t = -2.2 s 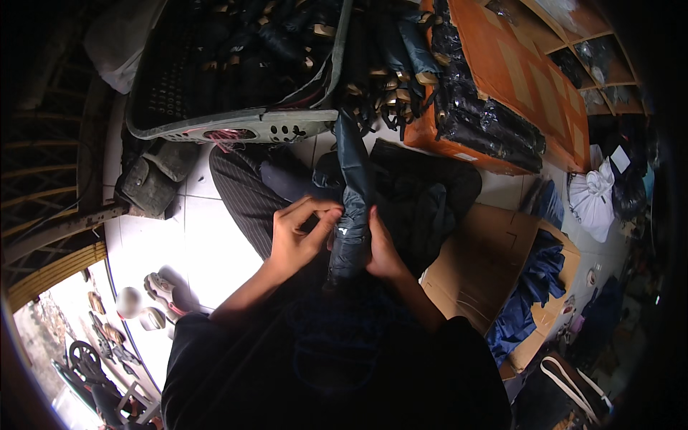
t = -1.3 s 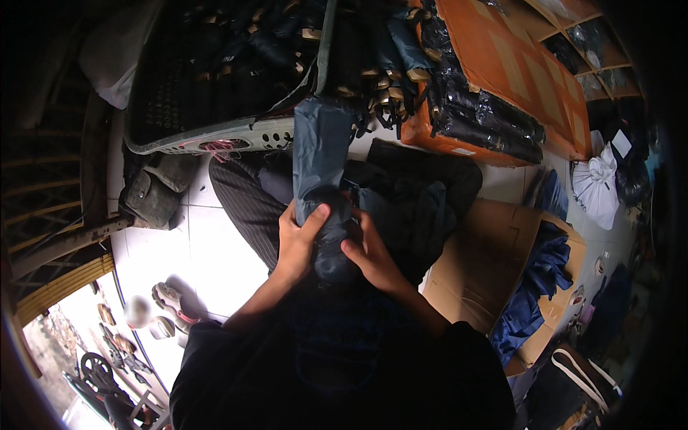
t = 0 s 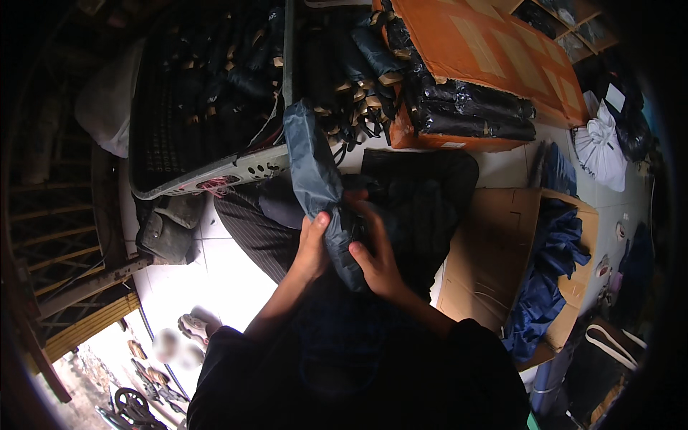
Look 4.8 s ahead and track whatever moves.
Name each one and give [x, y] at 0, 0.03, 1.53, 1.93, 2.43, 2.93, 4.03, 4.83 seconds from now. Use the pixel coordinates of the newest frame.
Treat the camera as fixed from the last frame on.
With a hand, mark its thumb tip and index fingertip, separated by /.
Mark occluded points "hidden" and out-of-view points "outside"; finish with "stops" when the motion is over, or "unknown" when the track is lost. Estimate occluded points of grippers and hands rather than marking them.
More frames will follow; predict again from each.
folded dark teal umbrella: [342, 239] [343, 239] [348, 218] [339, 210] [346, 206] [345, 200] [339, 199] [366, 181]
dark teal umbrella sleeve: [312, 161] [314, 159] [283, 164] [290, 150] [317, 150] [298, 147] [313, 157] [355, 127]
left hand: [325, 213]/[339, 191] [328, 211]/[332, 188] [354, 222]/[364, 184] [348, 211]/[356, 177] [361, 219]/[361, 181] [344, 202]/[346, 188] [375, 227]/[364, 184] [350, 204]/[352, 196]
right hand: [349, 243]/[354, 206] [350, 241]/[357, 204] [347, 224]/[366, 183] [351, 227]/[349, 185] [357, 224]/[364, 205] [359, 223]/[355, 199] [354, 234]/[347, 218] [372, 206]/[361, 201]

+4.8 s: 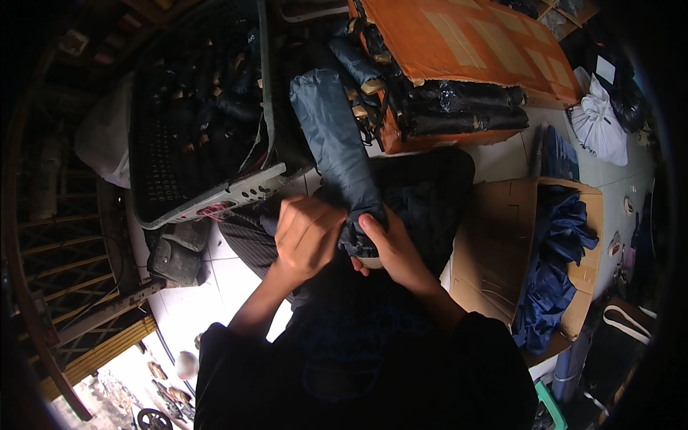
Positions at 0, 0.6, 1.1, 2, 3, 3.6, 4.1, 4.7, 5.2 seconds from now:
folded dark teal umbrella: [353, 193] [324, 189] [317, 190] [333, 176] [351, 173] [353, 158] [333, 160] [317, 181] [306, 177]
dark teal umbrella sleeve: [335, 142] [301, 146] [299, 163] [324, 163] [346, 154] [348, 138] [327, 147] [311, 171] [301, 169]
left hand: [339, 218]/[338, 211] [351, 197]/[349, 166] [347, 205]/[348, 192] [378, 216]/[371, 194] [360, 231]/[331, 175] [357, 206]/[352, 195] [339, 203]/[329, 173] [367, 221]/[353, 197] [370, 218]/[355, 199]
right hand: [360, 218]/[352, 213] [350, 237]/[341, 241] [350, 230]/[340, 224] [360, 232]/[354, 204] [396, 205]/[348, 229] [375, 201]/[356, 200] [369, 204]/[350, 203] [353, 214]/[340, 193] [352, 219]/[343, 200]

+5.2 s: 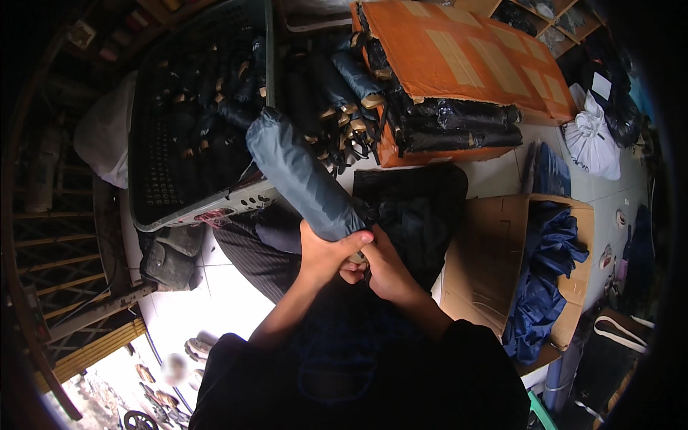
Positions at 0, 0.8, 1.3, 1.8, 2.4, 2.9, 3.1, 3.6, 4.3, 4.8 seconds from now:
folded dark teal umbrella: [308, 188] [307, 192] [299, 188] [328, 183] [326, 120] [324, 99] [329, 99] [320, 78] stops
dark teal umbrella sleeve: [304, 181] [304, 187] [296, 184] [326, 179] [325, 117] [324, 97] [329, 96] [320, 75] stops
dark teal umbrella sleeve: hidden hidden hidden hidden hidden [341, 218] [339, 212] [319, 215] [323, 231] [324, 239]
left hand: [368, 231]/[354, 212] [363, 251]/[348, 203] [345, 235]/[338, 202] [369, 216]/[365, 196] [358, 178]/[333, 151] [320, 233]/[319, 216] [310, 228]/[310, 213] [297, 221]/[296, 215] [290, 225]/[279, 226] [302, 241]/[295, 222]
right hand: [350, 231]/[341, 212] [352, 231]/[335, 215] [349, 244]/[335, 211] [362, 217]/[343, 212] [359, 144]/[342, 150] [346, 121]/[346, 125] [345, 134]/[349, 123] [350, 136]/[360, 128] [370, 211]/[368, 207] [335, 240]/[337, 225]

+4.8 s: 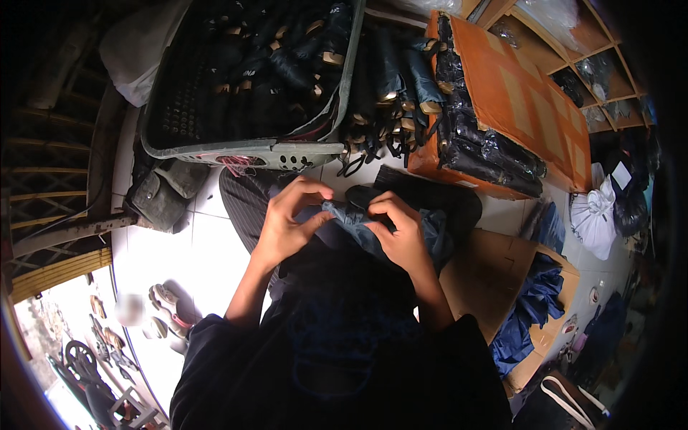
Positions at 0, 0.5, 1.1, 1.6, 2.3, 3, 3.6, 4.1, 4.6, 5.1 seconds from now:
dark teal umbrella sleeve: [353, 223] [351, 238] [340, 233] [377, 164] [349, 221] [360, 181] [348, 183] [346, 185] [354, 184] [360, 190]
folded dark teal umbrella with white lettering: hidden hidden hidden hidden [248, 90] [403, 186] [417, 210] [397, 230] [386, 240] [391, 240]
left hand: [330, 218]/[331, 197] [340, 230]/[342, 221] [327, 211]/[323, 196] [253, 111]/[280, 97] [216, 85]/[229, 66] [341, 164]/[371, 150] [394, 212]/[395, 203] [342, 209]/[344, 200] [363, 211]/[356, 207] [366, 217]/[357, 216]
right hand: [361, 227]/[369, 213] [359, 226]/[367, 218] [351, 222]/[354, 201] [385, 190]/[381, 179] [374, 230]/[375, 224] [425, 192]/[407, 160] [424, 209]/[430, 189] [402, 243]/[408, 219] [392, 240]/[391, 221] [397, 246]/[391, 227]

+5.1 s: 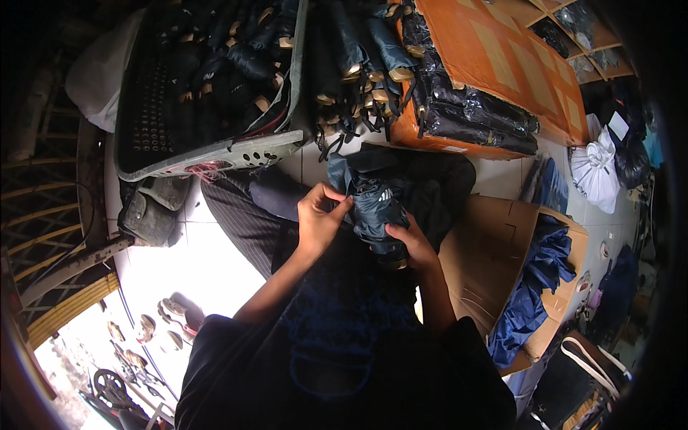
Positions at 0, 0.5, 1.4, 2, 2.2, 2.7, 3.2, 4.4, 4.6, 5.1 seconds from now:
dark teal umbrella sleeve: [339, 173] [349, 169] [345, 173] [333, 164] [333, 168] [344, 160] [346, 155] [333, 166] [342, 164] [332, 163]
left hand: [349, 201]/[339, 201] [344, 191]/[334, 191] [347, 200]/[342, 192] [345, 203]/[342, 200] [346, 207]/[342, 204] [345, 196]/[345, 193] [346, 206]/[346, 204] [369, 203]/[316, 171] [376, 209]/[347, 169] [353, 221]/[340, 169]
right hand: [386, 226]/[378, 206] [380, 227]/[382, 202] [379, 241]/[382, 203] [376, 234]/[384, 201] [375, 230]/[384, 199] [377, 232]/[385, 199] [379, 232]/[389, 196] [383, 230]/[393, 185] [376, 232]/[390, 187] [370, 247]/[376, 199]

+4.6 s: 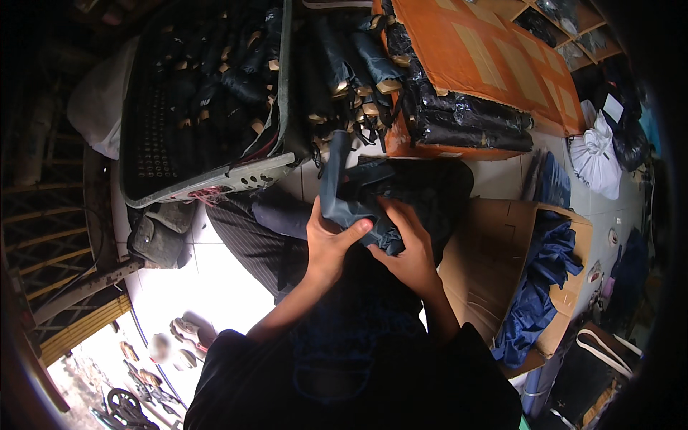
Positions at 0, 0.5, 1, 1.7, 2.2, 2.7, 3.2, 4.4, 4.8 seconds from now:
dark teal umbrella sleeve: [335, 181] [325, 181] [321, 183] [337, 195] [320, 188] [322, 190] [301, 198] [328, 184] [335, 176]
folded dark teal umbrella with white lettering: [376, 226] [369, 233] [369, 237] [361, 238] [359, 239] [371, 243] [371, 245] [376, 235] [378, 230]
left hand: [370, 222]/[341, 185] [349, 235]/[335, 186] [355, 234]/[328, 191] [333, 212]/[337, 200] [333, 214]/[337, 209] [337, 230]/[334, 215] [336, 225]/[328, 224] [340, 218]/[339, 213] [348, 217]/[343, 208]
right hand: [374, 244]/[383, 199] [369, 259]/[371, 212] [368, 267]/[367, 221] [364, 265]/[361, 226] [365, 264]/[362, 228] [381, 249]/[363, 228] [387, 240]/[358, 233] [379, 258]/[369, 227] [376, 250]/[374, 217]

